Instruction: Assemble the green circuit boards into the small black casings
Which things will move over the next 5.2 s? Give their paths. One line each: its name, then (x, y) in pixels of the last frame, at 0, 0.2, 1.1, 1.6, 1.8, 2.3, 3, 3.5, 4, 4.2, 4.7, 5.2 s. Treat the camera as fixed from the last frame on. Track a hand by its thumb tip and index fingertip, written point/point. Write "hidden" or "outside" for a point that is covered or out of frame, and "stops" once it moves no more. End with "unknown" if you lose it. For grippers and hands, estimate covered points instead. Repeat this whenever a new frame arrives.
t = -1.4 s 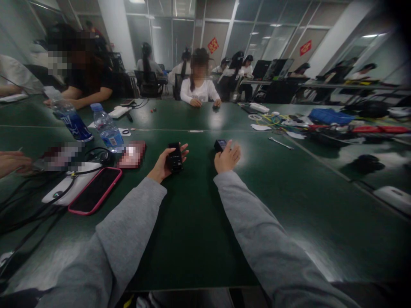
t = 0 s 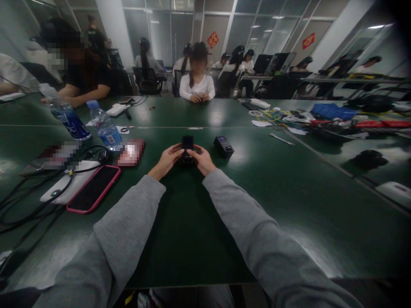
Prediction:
black casing with green circuit board: (187, 151) (186, 151) (185, 151) (185, 151) (184, 152) (183, 151) (184, 150) (178, 150) (172, 146) (174, 148) (177, 149) (180, 149)
left hand: (183, 152)/(182, 144) (183, 153)/(181, 144) (183, 150)/(181, 144) (183, 151)/(181, 144) (183, 151)/(179, 144) (184, 151)/(178, 143) (183, 150)/(180, 145) (180, 146)/(180, 146) (166, 140)/(177, 141) (168, 140)/(180, 141) (171, 142)/(182, 144) (175, 142)/(181, 144)
right hand: (188, 151)/(192, 145) (187, 151)/(191, 146) (186, 153)/(189, 146) (185, 153)/(188, 146) (184, 154)/(187, 146) (183, 154)/(187, 147) (182, 153)/(189, 145) (179, 159)/(183, 142) (188, 146)/(189, 147) (181, 150)/(184, 148) (181, 152)/(187, 149) (184, 151)/(191, 151)

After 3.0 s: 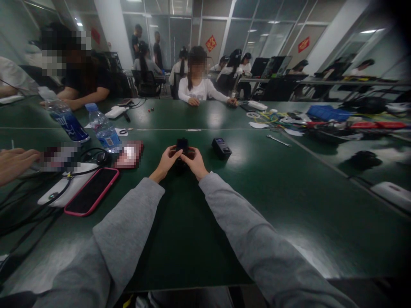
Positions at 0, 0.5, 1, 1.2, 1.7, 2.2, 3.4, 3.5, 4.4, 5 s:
black casing with green circuit board: (182, 152) (177, 152) (170, 148) (172, 150) (175, 151) (178, 151) (172, 152) stops
left hand: (181, 151)/(179, 146) (178, 148)/(179, 147) (165, 142)/(176, 143) (166, 142)/(178, 143) (169, 144)/(180, 146) (173, 144)/(179, 146) (173, 148)/(176, 147) (171, 147)/(174, 146) (172, 147)/(175, 147) (175, 149)/(175, 146)
right hand: (181, 155)/(188, 147) (177, 161)/(181, 144) (187, 148)/(187, 149) (179, 152)/(183, 150) (179, 154)/(186, 151) (183, 153)/(189, 153) (182, 151)/(184, 152) (182, 151)/(184, 153) (182, 151)/(182, 153) (176, 157)/(180, 153)

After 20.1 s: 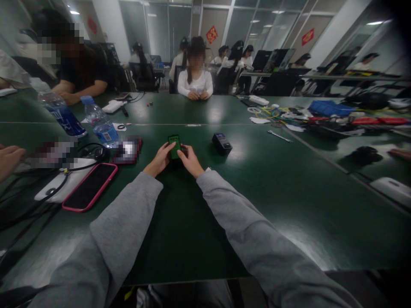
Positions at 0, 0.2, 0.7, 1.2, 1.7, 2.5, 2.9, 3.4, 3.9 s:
right hand: (178, 151)/(180, 146) (180, 150)/(182, 145) (182, 148)/(184, 145) (182, 149)/(184, 143) (168, 162)/(170, 150) (178, 152)/(183, 146) (179, 150)/(183, 145) (184, 146)/(189, 144) (186, 145)/(189, 144)

